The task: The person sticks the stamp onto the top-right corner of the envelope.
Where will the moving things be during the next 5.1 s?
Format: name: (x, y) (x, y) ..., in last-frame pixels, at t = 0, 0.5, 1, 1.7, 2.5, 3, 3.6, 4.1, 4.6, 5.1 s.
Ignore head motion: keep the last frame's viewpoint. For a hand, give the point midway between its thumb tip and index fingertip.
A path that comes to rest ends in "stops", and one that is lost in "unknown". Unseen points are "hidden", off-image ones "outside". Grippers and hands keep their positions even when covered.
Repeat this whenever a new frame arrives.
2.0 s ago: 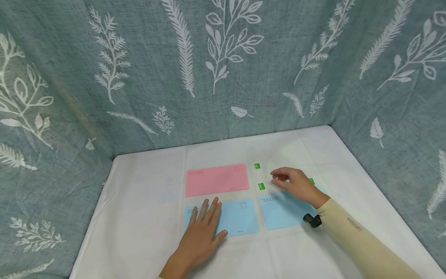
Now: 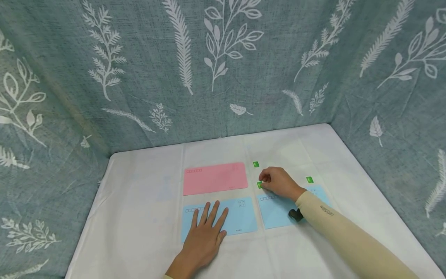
green postage stamp: (260, 184) (260, 185) (261, 184) (261, 184) (260, 184) (257, 184) (251, 188) (247, 191) (243, 194) (241, 196)
right hand: (251, 182) (251, 182) (252, 180) (251, 178) (251, 177) (249, 177) (243, 180) (239, 184) (236, 186) (233, 189)

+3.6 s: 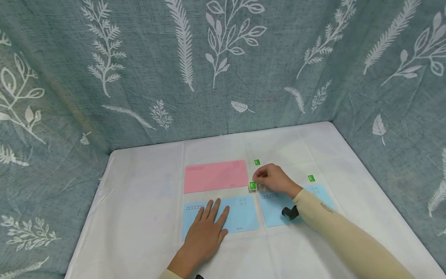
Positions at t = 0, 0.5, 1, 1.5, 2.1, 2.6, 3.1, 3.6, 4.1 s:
green postage stamp: (252, 186) (248, 189) (244, 193) (242, 194) (240, 196) (238, 198) stops
right hand: (244, 178) (240, 182) (237, 185) (234, 187) (233, 188) (231, 189) (230, 190) stops

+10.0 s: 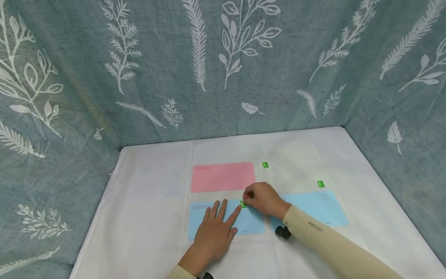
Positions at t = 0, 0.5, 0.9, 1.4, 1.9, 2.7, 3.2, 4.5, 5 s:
left hand: (230, 215) (229, 214) (229, 214) (230, 214) (230, 213) (224, 208) (222, 201) unknown

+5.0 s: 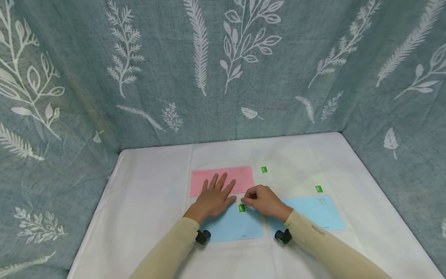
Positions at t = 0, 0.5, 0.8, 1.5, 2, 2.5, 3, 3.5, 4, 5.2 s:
right hand: (234, 200) (243, 184) (250, 176) (258, 164) (255, 167) (255, 169) (255, 167) (255, 166) (255, 165) (249, 162)

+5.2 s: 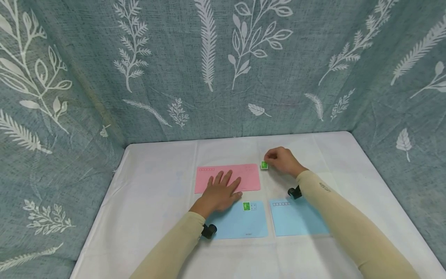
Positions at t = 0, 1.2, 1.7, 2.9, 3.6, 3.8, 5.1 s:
green postage stamp: (264, 165) (249, 164) (246, 165) (243, 168) stops
right hand: (255, 160) (241, 158) (237, 159) (235, 163) stops

